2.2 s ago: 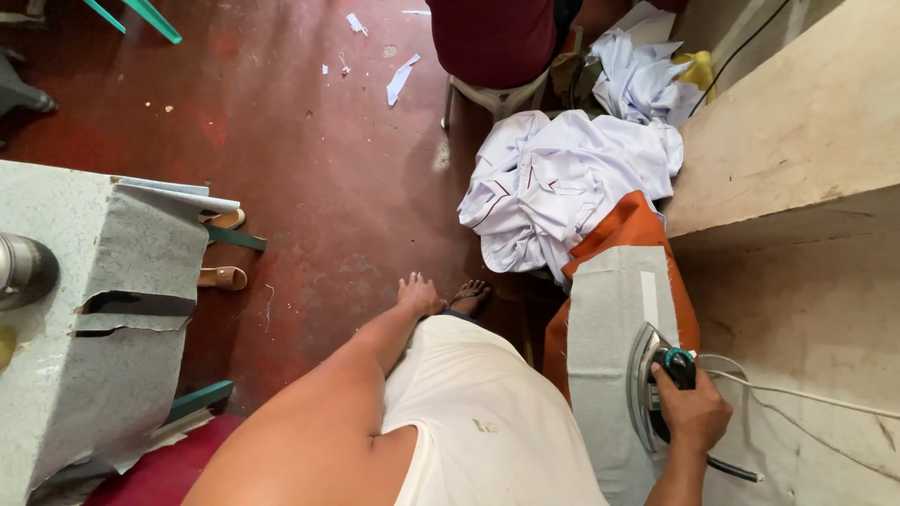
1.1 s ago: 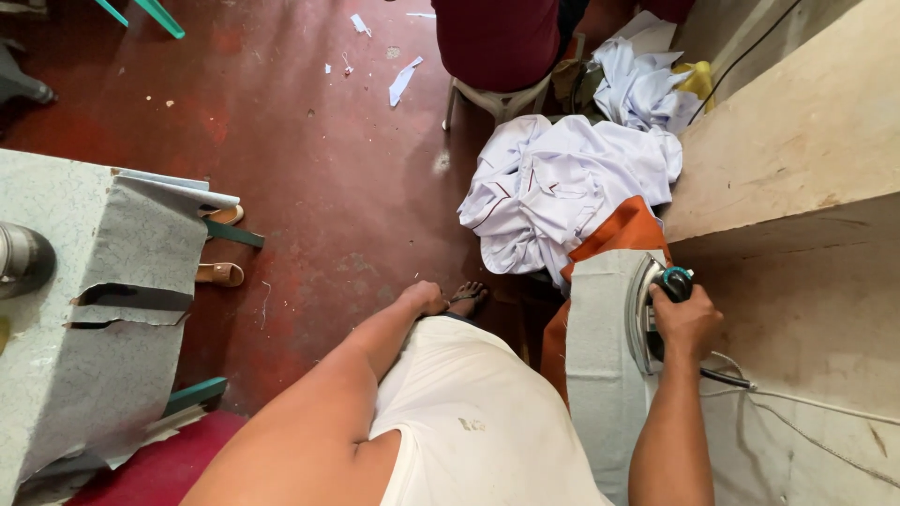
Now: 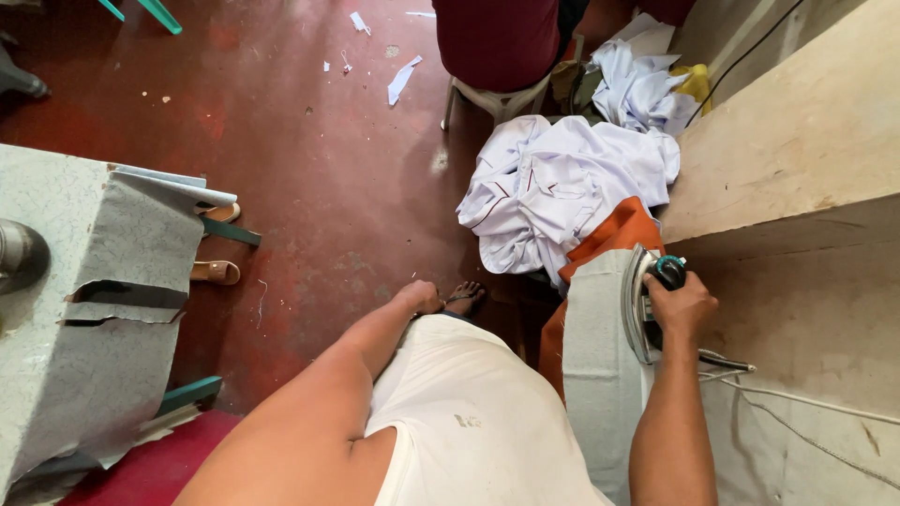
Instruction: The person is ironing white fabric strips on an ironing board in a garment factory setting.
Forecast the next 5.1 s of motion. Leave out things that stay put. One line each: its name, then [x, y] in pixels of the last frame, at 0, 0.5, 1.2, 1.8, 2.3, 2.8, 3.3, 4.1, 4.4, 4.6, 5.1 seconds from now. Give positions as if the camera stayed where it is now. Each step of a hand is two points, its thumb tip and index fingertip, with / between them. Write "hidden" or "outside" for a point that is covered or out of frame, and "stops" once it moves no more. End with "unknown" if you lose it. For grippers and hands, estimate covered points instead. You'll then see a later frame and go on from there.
clothes iron with black handle and teal dial: [648, 302] [647, 300] [649, 310] [654, 324] [645, 312] [645, 312] [643, 320] [641, 346] [641, 315] [642, 303] [643, 303]
right hand: [648, 276]/[673, 283] [646, 274]/[669, 281] [648, 286]/[674, 291] [649, 298]/[671, 306] [644, 287]/[674, 294] [644, 285]/[676, 289] [639, 295]/[670, 304] [638, 319]/[665, 329] [635, 292]/[663, 299] [638, 276]/[667, 281] [641, 278]/[670, 282]

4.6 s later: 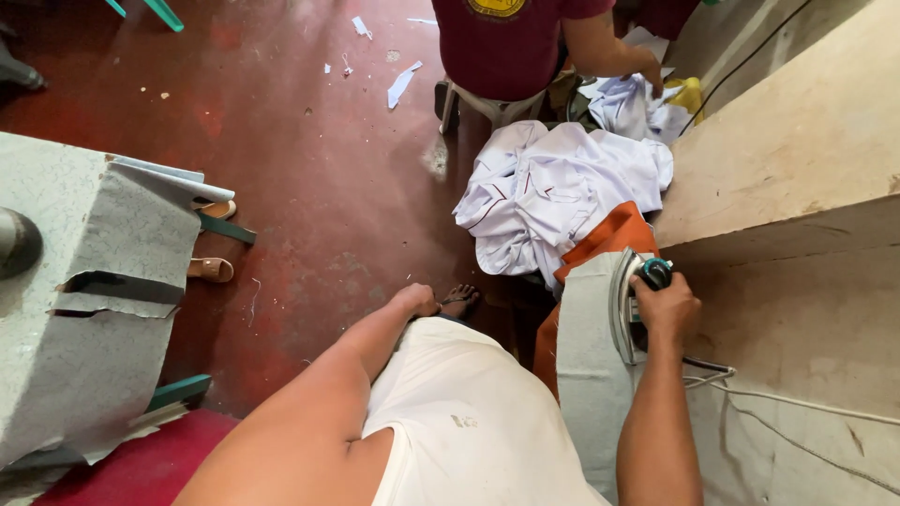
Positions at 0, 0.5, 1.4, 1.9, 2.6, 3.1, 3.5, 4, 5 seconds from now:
clothes iron with black handle and teal dial: [637, 305] [638, 305] [639, 440] [628, 483] [648, 477] [645, 457] [647, 447] [644, 421] [642, 355]
left hand: [444, 306]/[429, 303] [444, 307]/[427, 305] [586, 312]/[601, 275] [616, 334]/[637, 299] [620, 336]/[646, 299] [623, 318]/[645, 296] [573, 300]/[588, 274] [411, 303]/[411, 298] [433, 299]/[426, 298]
right hand: [634, 278]/[662, 284] [636, 281]/[665, 285] [634, 422]/[668, 421] [625, 473]/[643, 493] [649, 463]/[666, 480] [644, 448]/[667, 459] [642, 435]/[659, 457] [642, 406]/[662, 431] [640, 334]/[672, 335]

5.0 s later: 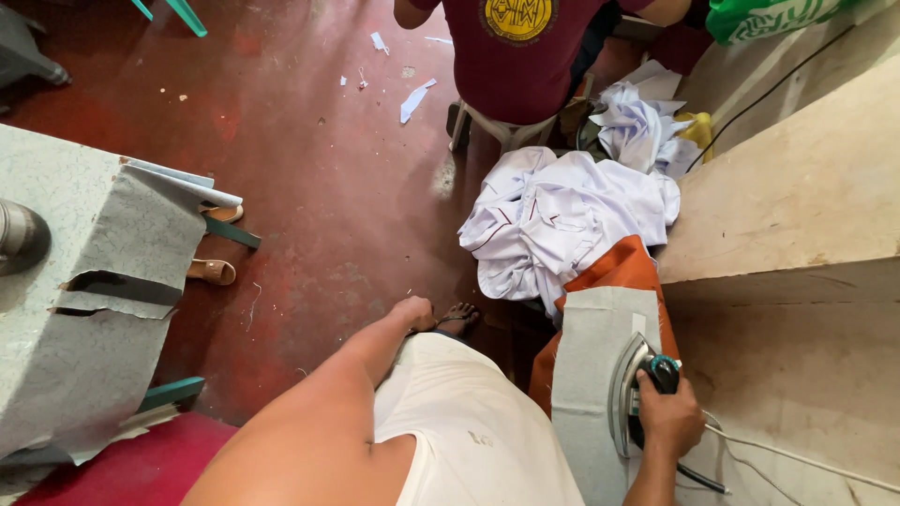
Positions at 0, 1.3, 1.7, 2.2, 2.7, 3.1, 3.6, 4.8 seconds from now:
clothes iron with black handle and teal dial: [643, 395] [641, 345] [641, 345] [646, 350] [642, 379] outside outside [636, 416]
left hand: [434, 322]/[427, 320] [442, 321]/[431, 320] [446, 320]/[433, 317] [434, 327]/[424, 326] [449, 324]/[447, 316] [587, 361]/[606, 326] [615, 376]/[637, 340] [497, 314]/[502, 298]
right hand: [641, 373]/[674, 376] [641, 317]/[666, 325] [642, 320]/[667, 327] [647, 322]/[669, 327] [638, 363]/[667, 359] [628, 504]/outside outside [632, 399]/[652, 418]

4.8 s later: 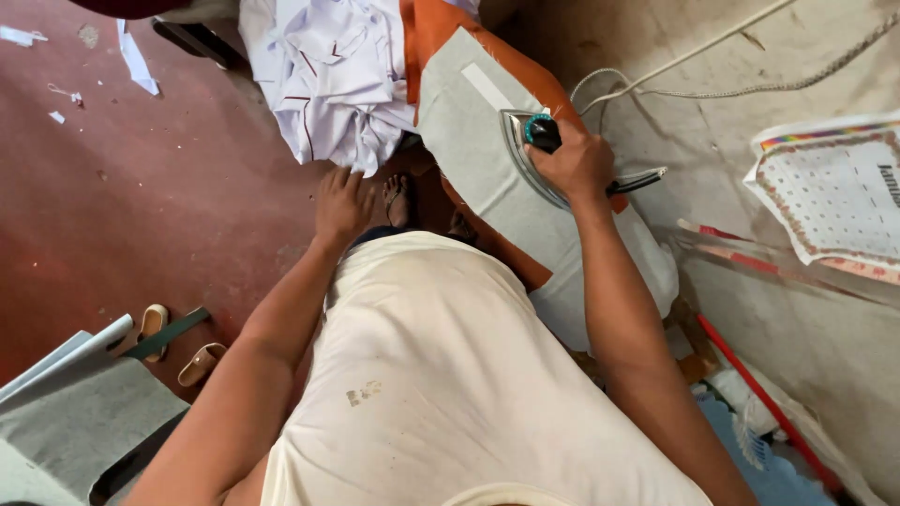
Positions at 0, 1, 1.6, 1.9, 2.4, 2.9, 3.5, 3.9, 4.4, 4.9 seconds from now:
clothes iron with black handle and teal dial: [541, 155] [502, 86] [500, 82] [499, 84] [498, 87] [495, 86] [512, 108] [538, 153] [566, 178] [598, 229]
left hand: [376, 188]/[364, 171] [352, 245]/[346, 250] [350, 242]/[348, 248] [344, 249]/[340, 254] [348, 243]/[345, 247] [343, 250]/[340, 257] [349, 247]/[346, 251] [349, 253]/[344, 254] [376, 170]/[352, 144] [503, 144]/[493, 87]
right hand: [527, 144]/[556, 142] [478, 65]/[508, 48] [475, 61]/[506, 41] [473, 64]/[502, 43] [471, 67]/[498, 46] [466, 66]/[498, 40] [485, 96]/[519, 71] [511, 139]/[543, 95] [550, 169]/[578, 133] [587, 223]/[615, 198]

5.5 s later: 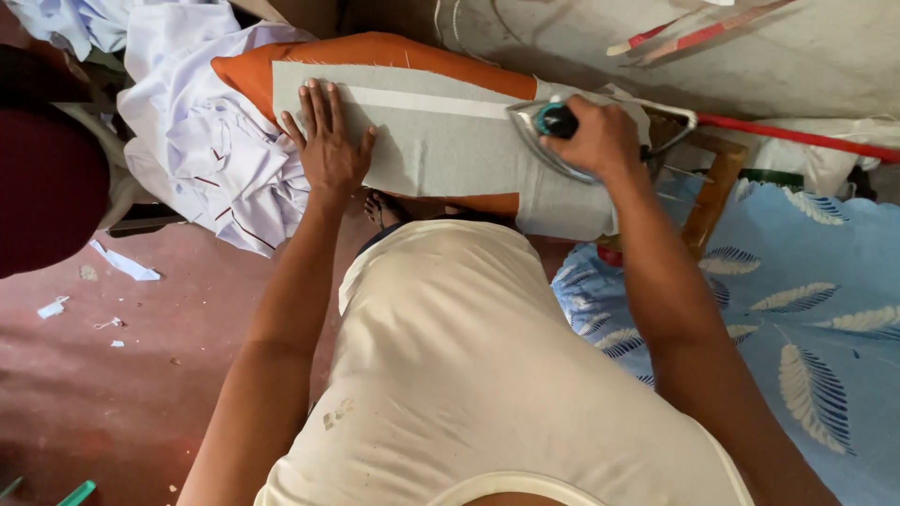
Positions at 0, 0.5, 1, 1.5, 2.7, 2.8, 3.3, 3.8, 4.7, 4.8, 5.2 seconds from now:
clothes iron with black handle and teal dial: [562, 136] [525, 129] [505, 123] [475, 115] [380, 106] [366, 103] [325, 89] [334, 82] [320, 97] [329, 96] [345, 102]
left hand: [374, 124]/[329, 85] [371, 123]/[328, 83] [358, 124]/[311, 90] [319, 158]/[273, 146] [345, 249]/[339, 252] [344, 253]/[340, 254] [346, 277]/[343, 281] [328, 277]/[330, 279] [321, 262]/[320, 268] [314, 254]/[314, 260] [332, 295]/[330, 301]
right hand: [543, 141]/[563, 113] [510, 132]/[521, 106] [488, 125]/[512, 108] [457, 119]/[481, 102] [361, 110]/[387, 86] [350, 105]/[374, 83] [303, 87]/[317, 56] [302, 78]/[321, 49] [287, 91]/[296, 75] [298, 96]/[305, 76] [314, 104]/[322, 84]

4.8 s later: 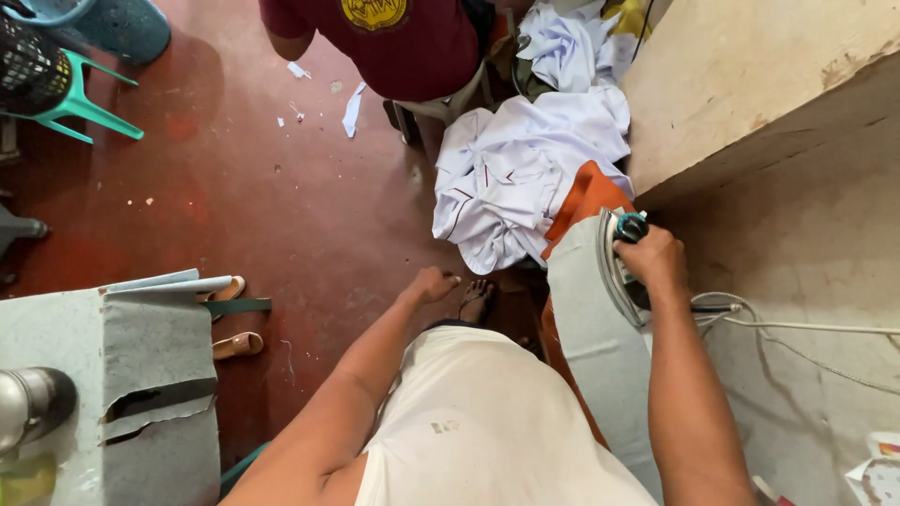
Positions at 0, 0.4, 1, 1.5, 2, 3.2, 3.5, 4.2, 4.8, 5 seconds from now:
clothes iron with black handle and teal dial: [627, 264] [634, 280] [643, 329] [676, 449] [677, 449] [680, 446] [670, 428] [654, 362] [629, 287] [625, 271]
left hand: [463, 277]/[452, 276] [427, 302]/[415, 299] [594, 280]/[603, 232] [604, 292]/[623, 253] [597, 282]/[615, 242] [599, 272]/[611, 235] [592, 253]/[592, 213] [450, 301]/[440, 284] [463, 295]/[453, 285] [461, 296]/[449, 287]
right hand: [620, 244]/[631, 241] [624, 261]/[636, 258] [629, 307]/[655, 312] [668, 427]/[691, 446] [666, 436]/[686, 450] [670, 434]/[690, 458] [661, 418]/[677, 431] [645, 349]/[665, 368] [623, 265]/[642, 266] [618, 251]/[634, 246]

